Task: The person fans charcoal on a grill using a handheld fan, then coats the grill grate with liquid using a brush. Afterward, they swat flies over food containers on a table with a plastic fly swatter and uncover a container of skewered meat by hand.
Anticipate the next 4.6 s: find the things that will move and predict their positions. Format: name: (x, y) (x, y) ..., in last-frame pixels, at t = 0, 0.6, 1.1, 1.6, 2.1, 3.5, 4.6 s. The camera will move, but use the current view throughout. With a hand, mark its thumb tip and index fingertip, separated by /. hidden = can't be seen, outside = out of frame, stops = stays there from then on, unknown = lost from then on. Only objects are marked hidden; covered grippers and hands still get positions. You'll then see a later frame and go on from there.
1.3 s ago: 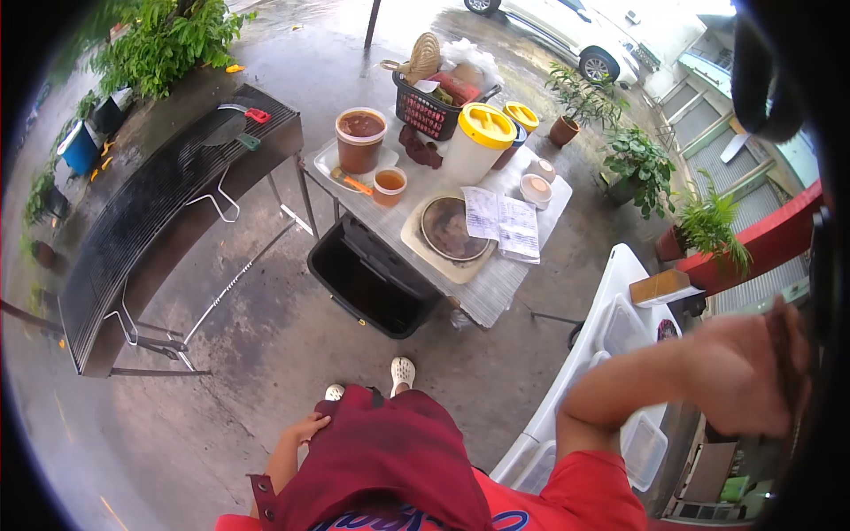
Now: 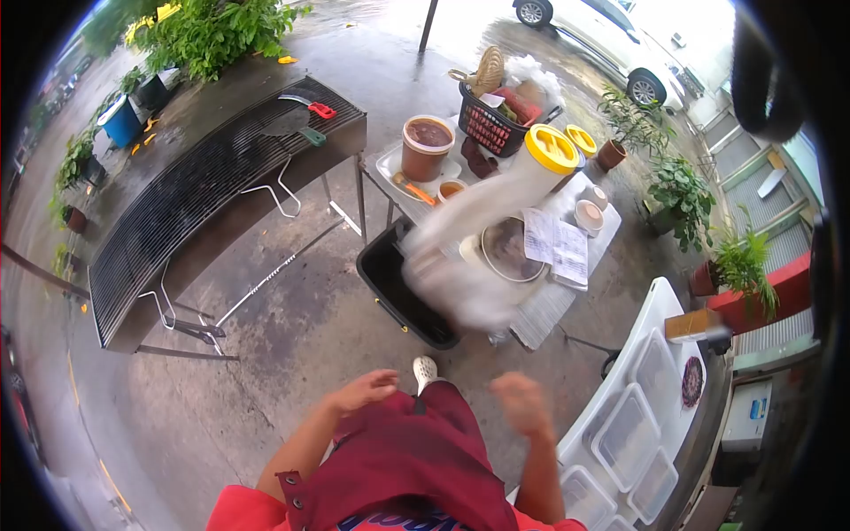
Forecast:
fly swatter (stick with white plastic strips): (458, 285) (297, 373) (308, 409) (303, 395) (325, 274) (430, 370) (720, 440)
left hand: (390, 388)/(397, 379) (319, 379)/(337, 381) (339, 414)/(361, 414) (343, 400)/(366, 398) (378, 296)/(401, 308) (365, 384)/(360, 385) (368, 385)/(361, 390)
right hand: (511, 391)/(505, 392) (468, 174)/(468, 167) (446, 172)/(446, 172) (459, 80)/(455, 83) (399, 314)/(388, 313) (479, 402)/(482, 412) (701, 420)/(697, 415)

